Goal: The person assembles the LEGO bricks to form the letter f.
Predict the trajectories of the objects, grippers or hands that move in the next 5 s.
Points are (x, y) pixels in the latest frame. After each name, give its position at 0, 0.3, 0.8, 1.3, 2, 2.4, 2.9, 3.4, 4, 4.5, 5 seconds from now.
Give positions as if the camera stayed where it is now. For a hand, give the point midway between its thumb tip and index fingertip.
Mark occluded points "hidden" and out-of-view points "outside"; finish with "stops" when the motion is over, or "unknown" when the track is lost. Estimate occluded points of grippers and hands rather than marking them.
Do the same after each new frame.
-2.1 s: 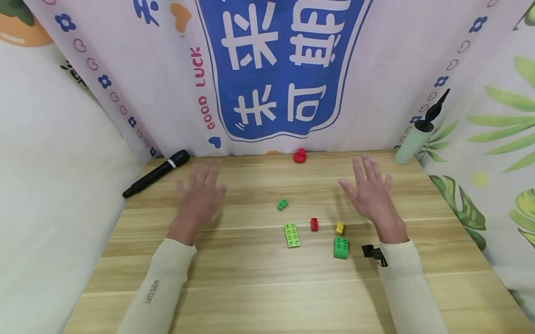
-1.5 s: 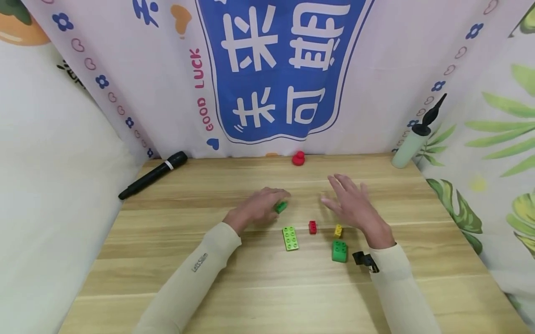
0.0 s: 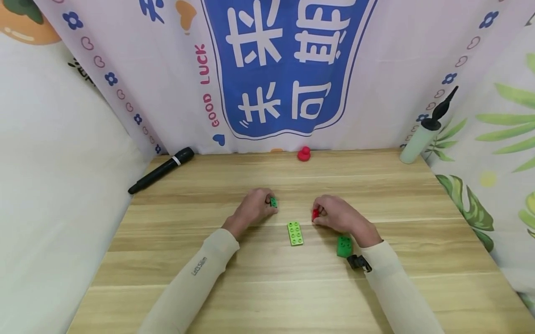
small red brick: (315, 214) (315, 212) (309, 207) (295, 195) (277, 198) (274, 200) (274, 199) (274, 200) stops
right hand: (306, 217) (306, 215) (300, 210) (287, 198) (268, 202) (266, 203) (267, 203) (267, 202) (267, 204) (271, 196) (291, 216)

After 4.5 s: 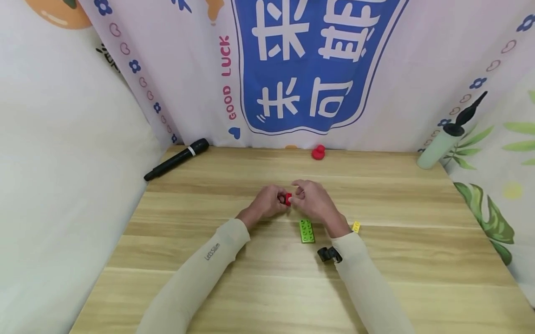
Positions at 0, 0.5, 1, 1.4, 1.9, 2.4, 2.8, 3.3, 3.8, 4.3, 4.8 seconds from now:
lime green flat brick: (307, 231) (307, 231) (304, 220) (308, 219) (305, 217) (304, 191) (294, 192) (292, 196) stops
right hand: (285, 193) (304, 213) (296, 222) (299, 220) (295, 217) (292, 192) (284, 191) (281, 198) (282, 198) (282, 197) (321, 190)

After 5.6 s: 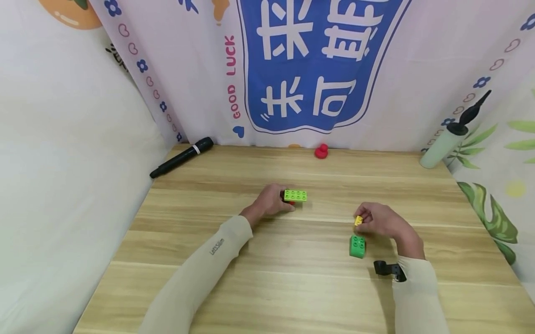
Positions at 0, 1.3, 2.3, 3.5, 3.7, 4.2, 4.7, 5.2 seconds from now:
small yellow brick: (358, 221) (317, 188) (292, 193) stops
large green curved brick: (358, 247) (358, 247) (358, 247) (358, 247) (354, 247) (349, 235) (337, 217) (333, 205)
right hand: (347, 224) (308, 188) (285, 192) (348, 229) (347, 243) (342, 236) (324, 219) (322, 202)

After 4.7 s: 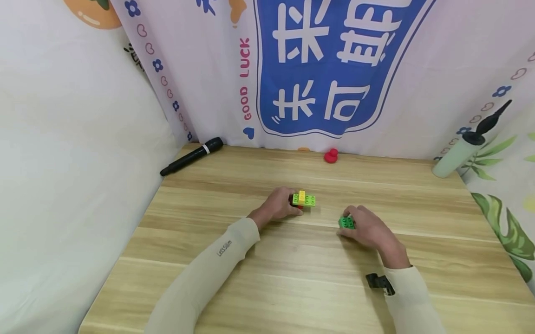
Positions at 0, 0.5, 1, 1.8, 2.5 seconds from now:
large green curved brick: (347, 223) (343, 210) (320, 188) (308, 193) (309, 193)
right hand: (333, 224) (331, 207) (311, 188) (298, 192) (299, 193)

